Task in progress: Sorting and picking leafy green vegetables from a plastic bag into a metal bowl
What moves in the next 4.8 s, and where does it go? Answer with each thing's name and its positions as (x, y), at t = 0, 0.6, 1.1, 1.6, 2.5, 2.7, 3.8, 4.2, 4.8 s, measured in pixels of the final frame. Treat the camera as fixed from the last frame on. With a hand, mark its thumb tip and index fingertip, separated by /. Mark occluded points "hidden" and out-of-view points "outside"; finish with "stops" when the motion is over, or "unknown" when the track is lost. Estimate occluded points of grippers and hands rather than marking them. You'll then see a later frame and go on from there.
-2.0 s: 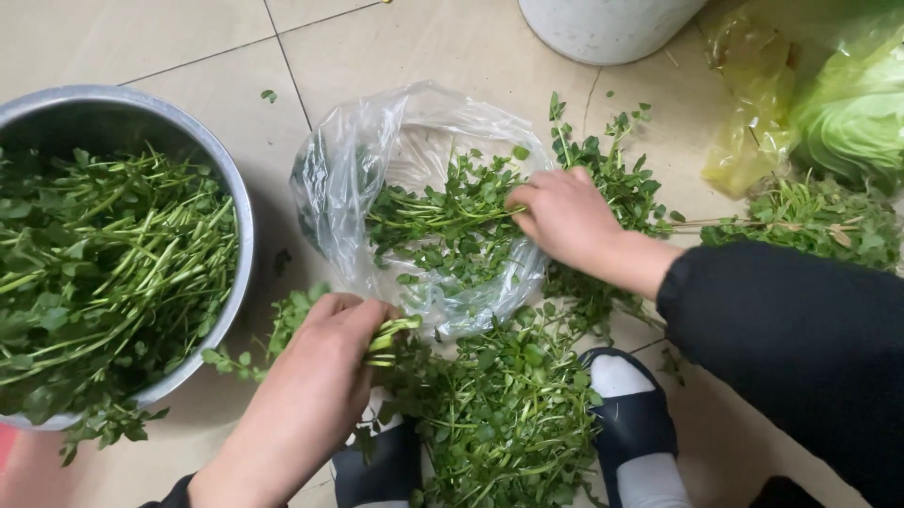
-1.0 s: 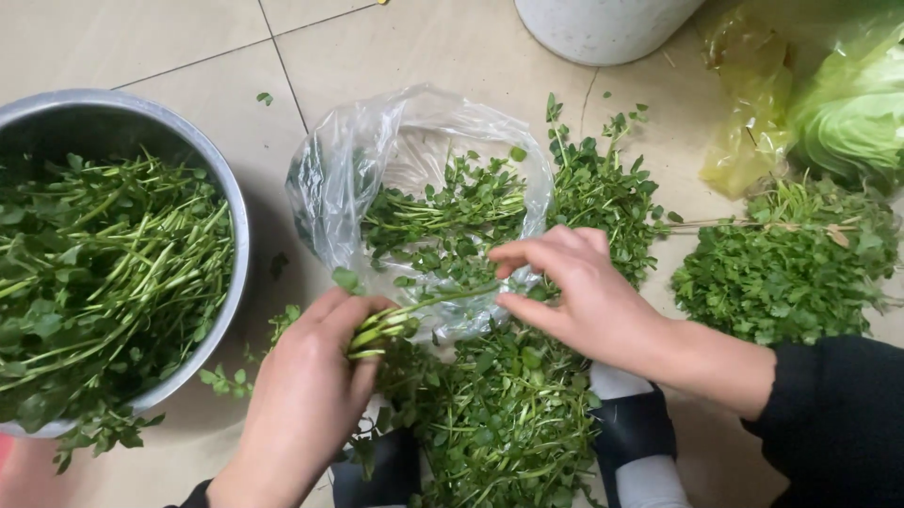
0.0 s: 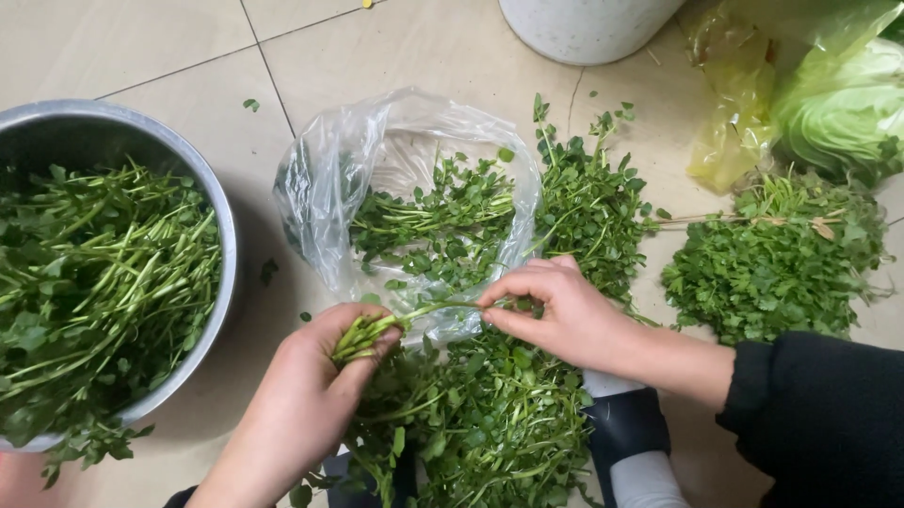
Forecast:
bunch of leafy green stems: (367, 350) (409, 375) (351, 348) (336, 361) (387, 364) (397, 359) (409, 365) (377, 351) (269, 353)
leafy green sprig: (424, 309) (461, 370) hidden hidden hidden hidden hidden hidden hidden
leafy green sprig: hidden hidden hidden (412, 221) (442, 346) (453, 344) (467, 344) hidden hidden
left hand: (392, 340)/(399, 333) (407, 402)/(452, 354) (317, 367)/(355, 318) (299, 384)/(345, 328) (384, 412)/(443, 330) (410, 386)/(446, 338) (397, 412)/(455, 331) (344, 379)/(392, 302) (238, 377)/(294, 314)
right hand: (489, 326)/(479, 311) (480, 375)/(483, 377) (520, 337)/(514, 328) (450, 237)/(448, 216) (471, 355)/(465, 337) (506, 353)/(495, 338) (489, 354)/(485, 348) (511, 423)/(479, 379) (465, 211)/(458, 197)

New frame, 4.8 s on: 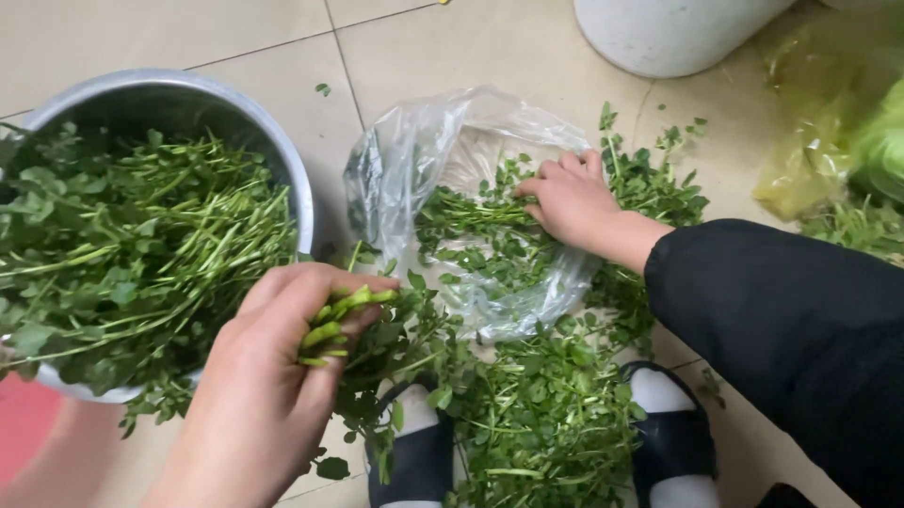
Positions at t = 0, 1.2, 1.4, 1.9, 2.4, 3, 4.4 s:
bunch of leafy green stems: (360, 327) (430, 376) (456, 348) (446, 329) (447, 335) (439, 335) (446, 347)
leafy green sprig: (487, 212) (482, 225) (478, 302) (509, 326) (517, 316) (504, 313) (504, 298)
left hand: (329, 347)/(388, 292) (430, 395)/(468, 336) (440, 394)/(516, 306) (419, 388)/(480, 310) (426, 390)/(482, 319) (439, 371)/(466, 315) (452, 337)/(457, 319)
right hand: (522, 212)/(515, 198) (532, 262)/(519, 266) (527, 328)/(508, 330) (568, 337)/(551, 332) (567, 300)/(561, 312) (556, 326)/(540, 322) (553, 294)/(538, 319)

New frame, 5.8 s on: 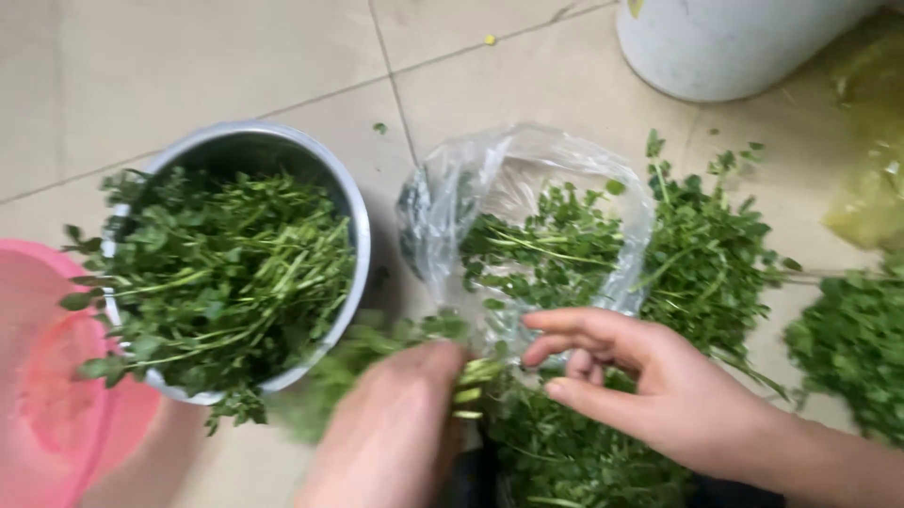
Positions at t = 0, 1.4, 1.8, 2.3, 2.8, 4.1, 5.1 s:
bunch of leafy green stems: (410, 364) (221, 219) (218, 217) (218, 217) (218, 217) hidden hidden
bunch of leafy green stems: hidden hidden hidden hidden (531, 244) (573, 312) (573, 310)
left hand: (434, 416)/(460, 372) (268, 199)/(240, 163) (503, 307)/(495, 282) (547, 398)/(540, 372) (551, 422)/(540, 384) (552, 325)/(558, 317) (538, 268)/(541, 265)
right hand: (558, 385)/(525, 329) (616, 302)/(604, 297) (605, 269)/(615, 263) (612, 226)/(612, 228) (601, 270)/(606, 249) (700, 374)/(679, 357) (710, 371)/(692, 366)

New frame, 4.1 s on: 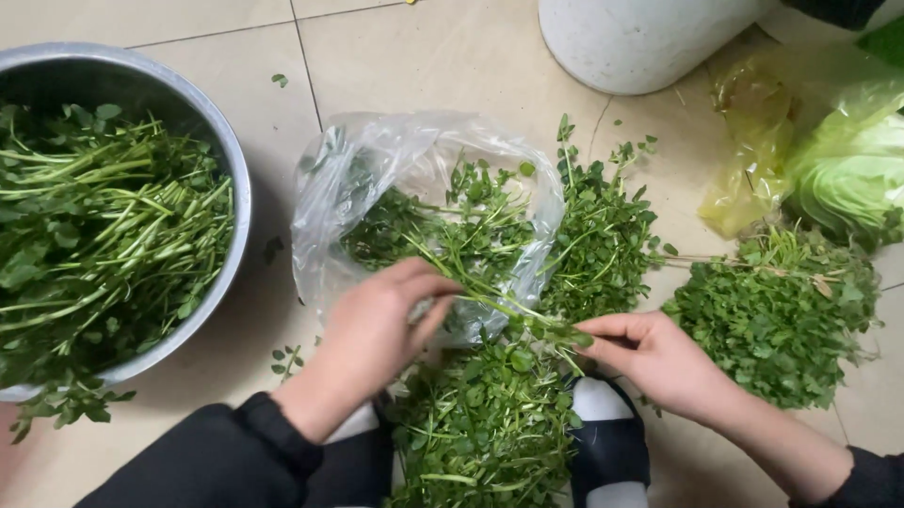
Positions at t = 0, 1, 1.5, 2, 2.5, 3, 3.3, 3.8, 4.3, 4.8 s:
bunch of leafy green stems: (473, 289) (473, 287) (472, 316) (461, 341) (379, 308) (331, 308) (308, 333) (308, 343) (379, 331) (387, 335)
left hand: (449, 302)/(457, 294) (436, 243)/(440, 240) (470, 332)/(487, 308) (487, 348)/(493, 347) (401, 245)/(413, 233) (283, 213)/(310, 218) (330, 256)/(359, 264) (359, 276)/(374, 291) (476, 330)/(482, 306) (473, 346)/(478, 326)
right hand: (585, 348)/(569, 332) (594, 345)/(580, 341) (593, 349)/(581, 340) (615, 311)/(600, 308) (594, 354)/(576, 357) (537, 305)/(532, 313) (507, 210)/(495, 187) (514, 240)/(510, 234) (490, 334)/(478, 320) (488, 340)/(476, 337)

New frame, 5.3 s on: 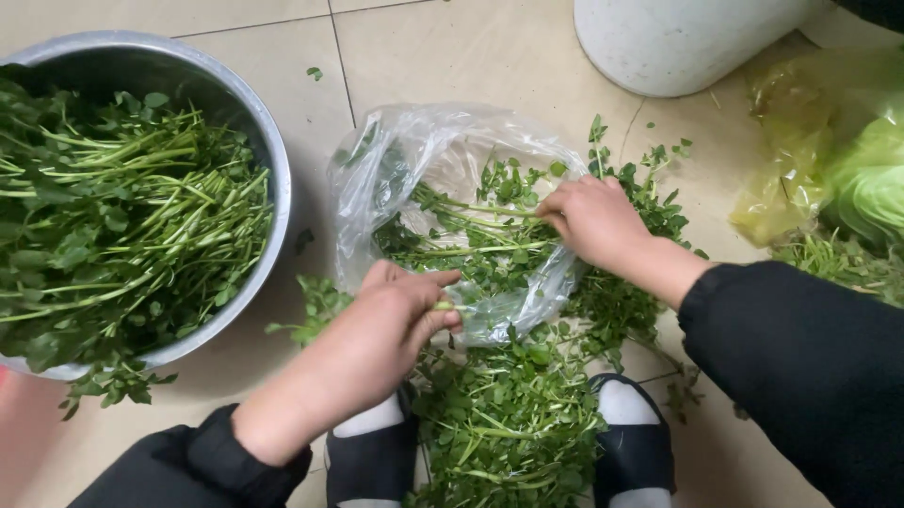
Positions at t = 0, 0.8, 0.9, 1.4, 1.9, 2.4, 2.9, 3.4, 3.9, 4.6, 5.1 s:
bunch of leafy green stems: (403, 322) (390, 308) (387, 295) (405, 306) (401, 272) (354, 300) (387, 309) (430, 316) (416, 321) (361, 286) (371, 327)
left hand: (459, 319)/(461, 295) (438, 299)/(424, 305) (435, 285)/(430, 281) (486, 337)/(501, 303) (422, 258)/(438, 236) (345, 218)/(381, 213) (436, 282)/(431, 279) (480, 311)/(486, 303) (487, 344)/(505, 311) (372, 265)/(401, 255) (384, 300)/(400, 299)
right hand: (540, 226)/(533, 219) (540, 268)/(535, 258) (554, 278)/(543, 270) (569, 326)/(549, 323) (527, 377)/(514, 385) (533, 270)/(540, 264) (535, 260)/(537, 257) (546, 311)/(547, 324) (527, 333)/(521, 342) (517, 341)/(514, 344) (535, 235)/(542, 221)

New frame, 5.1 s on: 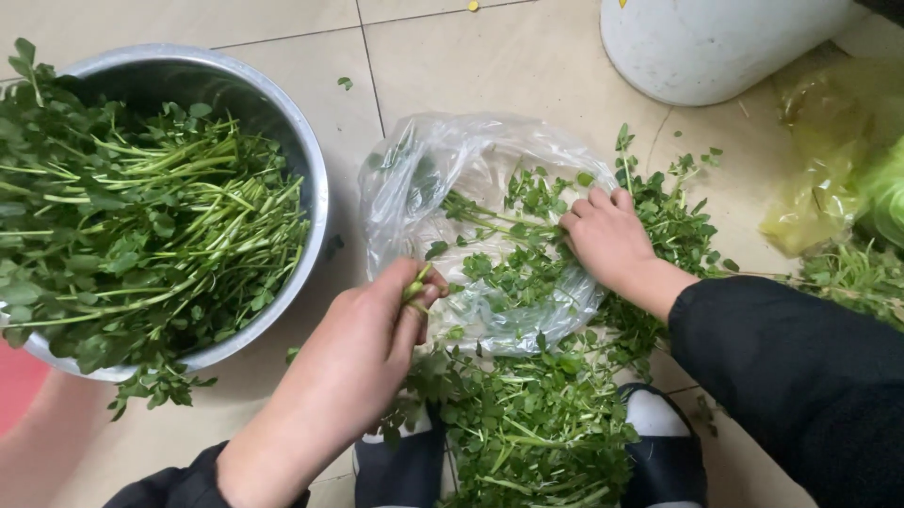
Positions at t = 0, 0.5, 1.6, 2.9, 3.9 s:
bunch of leafy green stems: (410, 332) (422, 339) (491, 307) (493, 332) (394, 263)
leafy green sprig: (487, 219) (491, 224) (590, 305) (603, 317) hidden
left hand: (422, 305)/(438, 304) (454, 320)/(445, 327) (549, 315)/(549, 288) (533, 350)/(558, 312) (332, 178)/(355, 177)
right hand: (560, 242)/(567, 228) (547, 247)/(551, 238) (617, 330)/(614, 370) (618, 328)/(626, 376) (618, 494)/(561, 443)

